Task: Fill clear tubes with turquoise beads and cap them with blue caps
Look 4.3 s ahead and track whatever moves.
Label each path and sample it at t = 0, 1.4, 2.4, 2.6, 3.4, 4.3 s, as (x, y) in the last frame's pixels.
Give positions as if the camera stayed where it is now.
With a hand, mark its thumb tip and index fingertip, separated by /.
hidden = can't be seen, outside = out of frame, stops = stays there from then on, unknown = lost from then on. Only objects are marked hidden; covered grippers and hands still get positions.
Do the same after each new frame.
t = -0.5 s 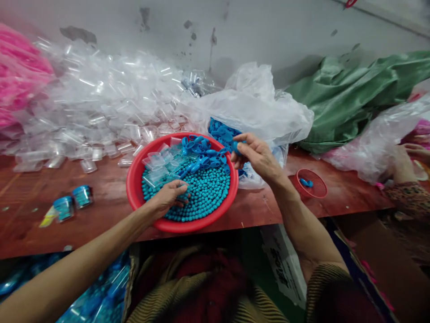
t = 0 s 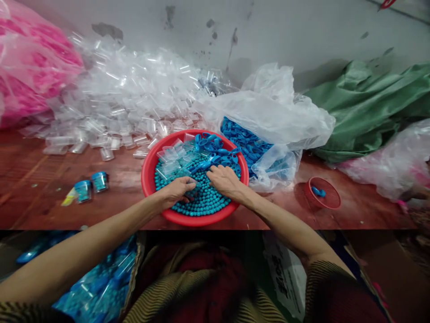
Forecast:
clear tube of turquoise beads: (190, 191) (196, 181) stops
left hand: (198, 185)/(197, 186) (203, 183)/(202, 173) (202, 182)/(202, 167) (203, 183)/(203, 168) (203, 183)/(203, 174) (203, 180)/(201, 167)
right hand: (211, 178)/(211, 176) (206, 180)/(202, 176) (203, 179)/(201, 182) (207, 181)/(205, 183) (204, 182)/(201, 185) (192, 198)/(196, 168)

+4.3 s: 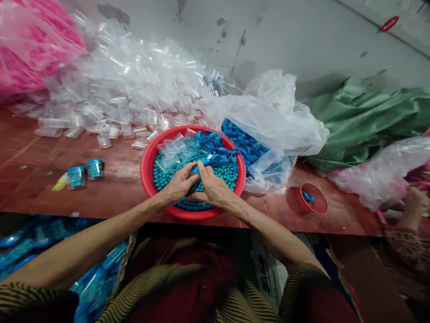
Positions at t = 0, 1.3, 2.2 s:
clear tube of turquoise beads: (196, 177) (120, 171) (117, 175)
blue cap: (196, 170) (125, 165) (117, 167)
left hand: (202, 176)/(201, 164) (127, 170)/(124, 160) (192, 175)/(192, 171)
right hand: (190, 193)/(196, 164) (199, 177)/(196, 173) (180, 179)/(178, 178)

